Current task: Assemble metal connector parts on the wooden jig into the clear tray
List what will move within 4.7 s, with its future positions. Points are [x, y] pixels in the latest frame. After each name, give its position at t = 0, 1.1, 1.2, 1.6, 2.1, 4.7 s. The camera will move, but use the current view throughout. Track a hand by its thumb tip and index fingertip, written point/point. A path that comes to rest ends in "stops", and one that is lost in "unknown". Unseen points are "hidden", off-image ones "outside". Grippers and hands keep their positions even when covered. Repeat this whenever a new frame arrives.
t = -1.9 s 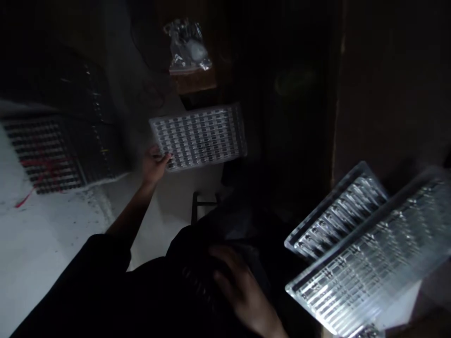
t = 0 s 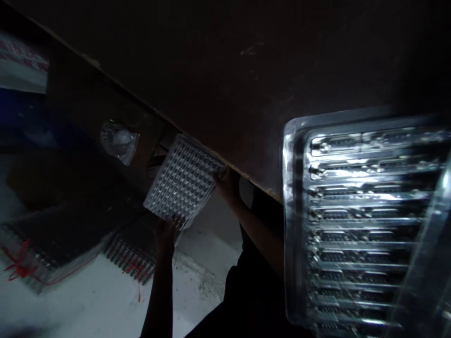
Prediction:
clear tray filled with metal parts: [431, 263] [431, 263] [431, 263] outside [371, 212] [192, 187]

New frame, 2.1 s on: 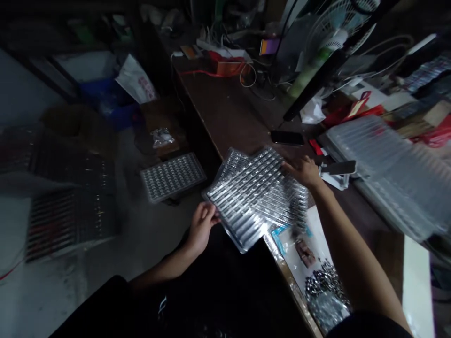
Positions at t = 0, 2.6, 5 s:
clear tray filled with metal parts: [250, 195] [181, 176] [180, 178]
left hand: [215, 205]/[213, 208] [149, 185]/[149, 186] unknown
right hand: [282, 162]/[288, 162] [192, 160]/[199, 166] [176, 185]/[185, 175]

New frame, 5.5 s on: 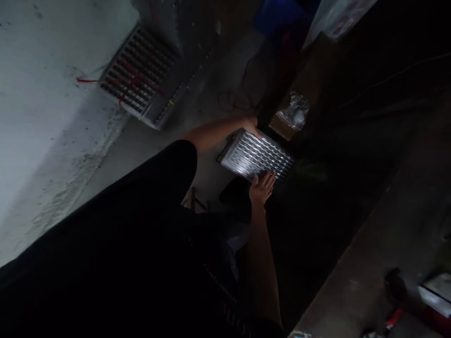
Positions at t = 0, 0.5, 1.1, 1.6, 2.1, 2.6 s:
left hand: [266, 123]/[261, 122] [222, 161]/[226, 155] [240, 168]/[230, 169] [241, 169]/[230, 170] [226, 163]/[227, 175] [224, 163]/[227, 173]
right hand: [257, 176]/[270, 172] [258, 178]/[272, 174] [259, 181]/[273, 178] stops

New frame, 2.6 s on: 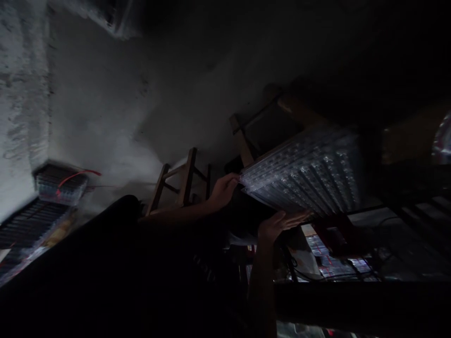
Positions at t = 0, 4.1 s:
clear tray filled with metal parts: [307, 178] [317, 204]
left hand: [240, 177]/[240, 183] [305, 183]/[295, 181]
right hand: [282, 211]/[308, 211] [336, 225]/[344, 216]

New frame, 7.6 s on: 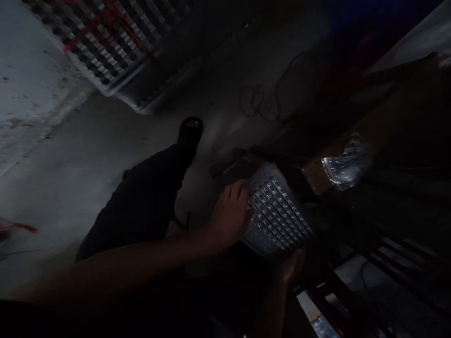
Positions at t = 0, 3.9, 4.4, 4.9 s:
left hand: [252, 209]/[254, 190] [247, 200]/[254, 173] [286, 291]/[299, 273] outside
right hand: [300, 247]/[300, 240] [278, 307]/[285, 297] outside/[188, 335] outside

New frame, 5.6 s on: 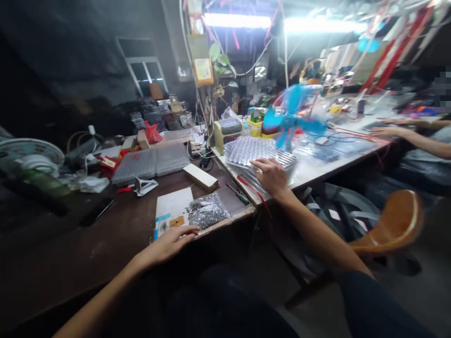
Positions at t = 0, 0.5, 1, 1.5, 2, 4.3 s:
empty clear plastic tray: [252, 152] [71, 256] [123, 231] [132, 214] [132, 214] hidden
clear tray of black and silver pen parts: [282, 160] [282, 160] [282, 160] [282, 160] [262, 154] [260, 151]
left hand: [200, 230]/[204, 226] [65, 316]/[65, 295] [123, 261]/[118, 249] [118, 268]/[116, 243] [134, 245]/[134, 216] unknown
right hand: [252, 169]/[247, 162] [218, 277]/[199, 260] [255, 217]/[251, 216] [286, 171]/[286, 164] [271, 177]/[277, 167] [265, 174]/[273, 160]

